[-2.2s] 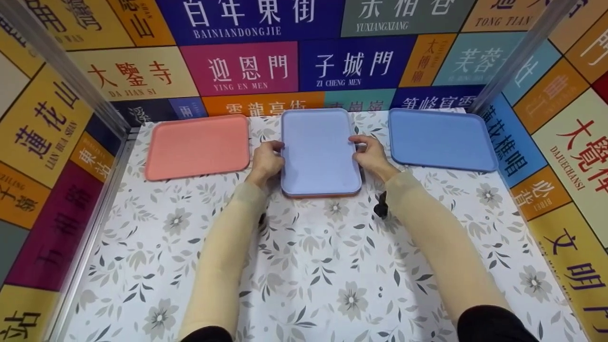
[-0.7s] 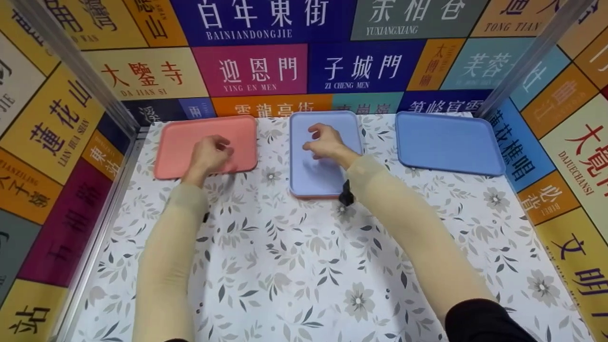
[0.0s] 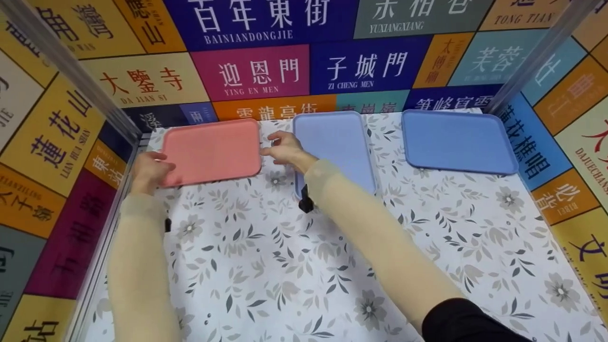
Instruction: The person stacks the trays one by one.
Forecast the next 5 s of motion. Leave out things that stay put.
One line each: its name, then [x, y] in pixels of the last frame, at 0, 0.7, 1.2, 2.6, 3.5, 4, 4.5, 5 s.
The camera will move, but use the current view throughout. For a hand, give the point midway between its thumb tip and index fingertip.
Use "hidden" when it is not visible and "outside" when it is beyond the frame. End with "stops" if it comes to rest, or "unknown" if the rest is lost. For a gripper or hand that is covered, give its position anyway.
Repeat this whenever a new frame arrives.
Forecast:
pink tray: [211, 152] [208, 152] [210, 151] [224, 142] [254, 143] [259, 145] [262, 144] [265, 146]
left hand: [177, 158] [166, 162] [165, 163] [176, 149] [215, 162] [223, 166] [229, 168] [205, 149]
right hand: [268, 142] [257, 151] [262, 153] [285, 134] [301, 140] [288, 156] [293, 155] [301, 148]

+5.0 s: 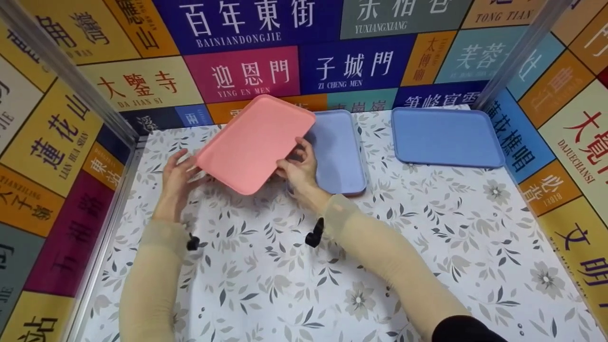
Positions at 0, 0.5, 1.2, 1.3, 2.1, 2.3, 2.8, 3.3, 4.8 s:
pink tray: [257, 144] [243, 153] [263, 145] [270, 143] [321, 144] [325, 147] [326, 152] [323, 152] [321, 150]
left hand: [199, 149] [209, 144] [233, 145] [239, 144] [290, 148] [294, 150] [297, 155] [294, 158] [367, 137]
right hand: [292, 146] [291, 147] [308, 133] [314, 132] [361, 132] [365, 135] [365, 143] [363, 144] [422, 135]

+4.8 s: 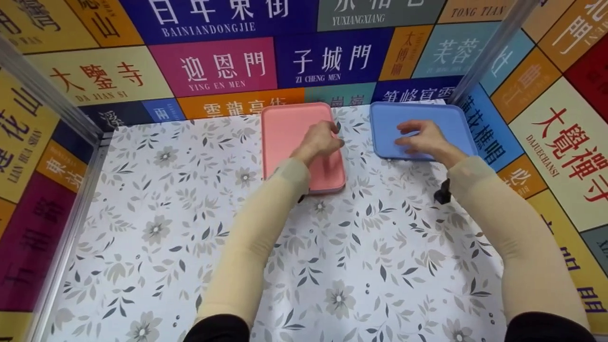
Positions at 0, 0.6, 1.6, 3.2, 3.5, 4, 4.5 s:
darker blue tray: [422, 131] [422, 131] [419, 131] [422, 126] [416, 126] stops
left hand: [346, 133] [367, 137] [381, 136] [375, 134] [371, 134] [365, 139] [362, 130]
right hand: [400, 131] [459, 130] [475, 143] unknown

